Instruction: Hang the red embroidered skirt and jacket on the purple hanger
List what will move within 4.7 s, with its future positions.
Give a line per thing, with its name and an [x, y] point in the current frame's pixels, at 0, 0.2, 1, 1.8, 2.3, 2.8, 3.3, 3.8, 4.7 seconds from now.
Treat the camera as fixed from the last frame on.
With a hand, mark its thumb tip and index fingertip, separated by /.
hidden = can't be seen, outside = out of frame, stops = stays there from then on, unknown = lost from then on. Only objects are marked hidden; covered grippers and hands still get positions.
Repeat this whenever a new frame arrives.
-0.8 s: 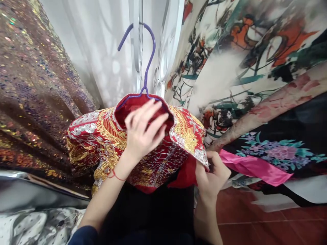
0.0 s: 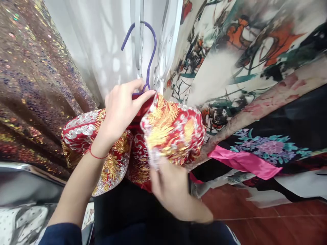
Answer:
red embroidered jacket: [146, 133] [138, 135] [141, 136] [138, 133] [148, 141] [145, 139] [135, 141] [134, 141] [147, 132]
left hand: [155, 91]/[143, 98] [153, 93]/[142, 99] [124, 129]/[102, 122] [123, 109]/[116, 126] [98, 112]/[98, 108] [100, 101]/[101, 102] [124, 159]/[111, 160] [127, 162]/[126, 163] [144, 161]/[145, 158]
right hand: [155, 159]/[154, 166] [142, 146]/[142, 149] [162, 131]/[163, 131] [159, 129]/[160, 140] [185, 131]/[186, 123] [192, 120]/[188, 122] [132, 138]/[135, 127] [124, 130]/[130, 136] [146, 119]/[153, 119]

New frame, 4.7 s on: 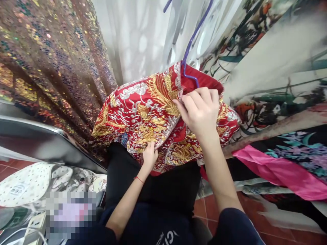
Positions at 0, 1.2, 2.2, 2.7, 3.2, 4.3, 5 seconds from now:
red embroidered jacket: [163, 119] [157, 119] [152, 121] [147, 121] [155, 118] [158, 109] [161, 115]
left hand: [155, 149]/[156, 145] [136, 142]/[136, 144] [138, 138]/[138, 143] [143, 144]/[137, 150] [150, 147]/[146, 151] [142, 154]/[144, 155] [149, 168]/[148, 167]
right hand: [169, 102]/[176, 105] [181, 101]/[182, 99] [165, 121]/[183, 112] [183, 107]/[206, 95] [154, 116]/[163, 107] [153, 161]/[151, 161] [159, 159]/[157, 157]

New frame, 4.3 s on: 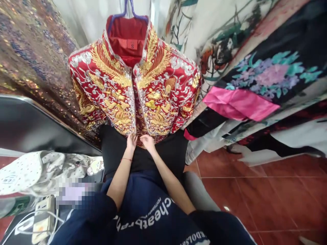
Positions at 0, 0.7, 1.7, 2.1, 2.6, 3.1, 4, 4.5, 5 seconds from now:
red embroidered jacket: [137, 85] [141, 89] [137, 90] stops
left hand: [132, 133]/[134, 134] [139, 140]/[138, 141] [134, 141]/[131, 149] [136, 142]/[132, 150] [138, 143]/[134, 149] [138, 143]/[134, 149] [141, 147]/[140, 150] [141, 149]/[141, 148] [136, 142]/[133, 150]
right hand: [141, 135]/[141, 136] [148, 133]/[147, 133] [135, 148]/[138, 145] [137, 146]/[140, 146] [138, 146]/[141, 147] [138, 145]/[142, 146] [141, 144]/[146, 149] [140, 144]/[143, 146] [138, 146]/[141, 146]

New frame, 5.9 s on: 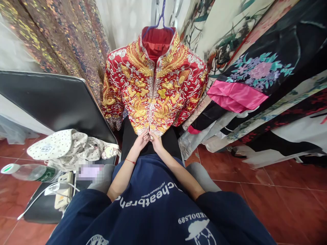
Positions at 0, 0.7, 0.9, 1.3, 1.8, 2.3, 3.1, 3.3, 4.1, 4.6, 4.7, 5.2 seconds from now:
left hand: [149, 128]/[144, 136] [150, 130]/[147, 133] [152, 130]/[149, 133] [152, 132]/[149, 136] [152, 131]/[149, 128] [152, 134]/[150, 131] [153, 135]/[150, 134] [155, 137]/[152, 142] [151, 120]/[149, 117] [151, 118]/[149, 116] [151, 118]/[149, 115] [139, 92]/[138, 89]
right hand: [150, 133]/[152, 131] [152, 130]/[154, 134] [153, 129]/[155, 134] [151, 129]/[155, 135] [155, 130]/[156, 136] [150, 132]/[153, 135] [151, 110]/[152, 116] [151, 109]/[152, 113] [148, 90]/[148, 95] [150, 62]/[150, 69] [150, 61]/[150, 69] [149, 69]/[151, 79]

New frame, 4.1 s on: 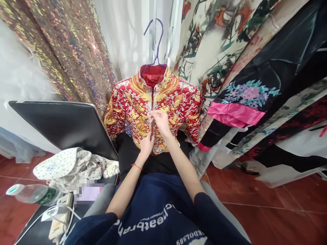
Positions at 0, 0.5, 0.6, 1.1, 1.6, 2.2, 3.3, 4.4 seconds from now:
red embroidered jacket: [152, 105] [152, 108] [152, 108] [153, 109] [153, 111] [153, 110] [156, 112] [155, 112]
left hand: [154, 136]/[152, 134] [153, 135]/[152, 132] [154, 134]/[152, 132] [142, 112]/[141, 109] [150, 90]/[150, 90] [133, 82]/[130, 82] [134, 87]/[134, 88] [135, 87]/[135, 87]
right hand: [149, 110]/[150, 114] [151, 88]/[151, 94] [151, 88]/[151, 94] [150, 93]/[152, 101] [152, 95]/[157, 100] [173, 88]/[178, 78] [182, 82]/[181, 87] [177, 94]/[183, 84]

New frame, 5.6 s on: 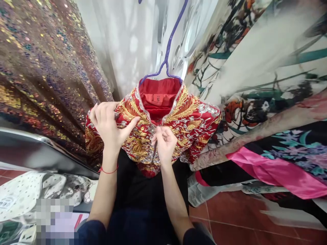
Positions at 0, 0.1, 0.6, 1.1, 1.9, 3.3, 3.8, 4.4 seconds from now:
left hand: [136, 118]/[122, 102] [136, 117]/[120, 98] [144, 120]/[144, 122] [147, 148]/[145, 154] [146, 148]/[141, 156] [138, 150]/[134, 155] unknown
right hand: [158, 127]/[155, 134] [157, 129]/[155, 135] [151, 133]/[150, 140] [147, 147]/[146, 150] [150, 159]/[149, 162] [141, 152]/[141, 151] [140, 155]/[140, 162] [182, 109]/[184, 105]

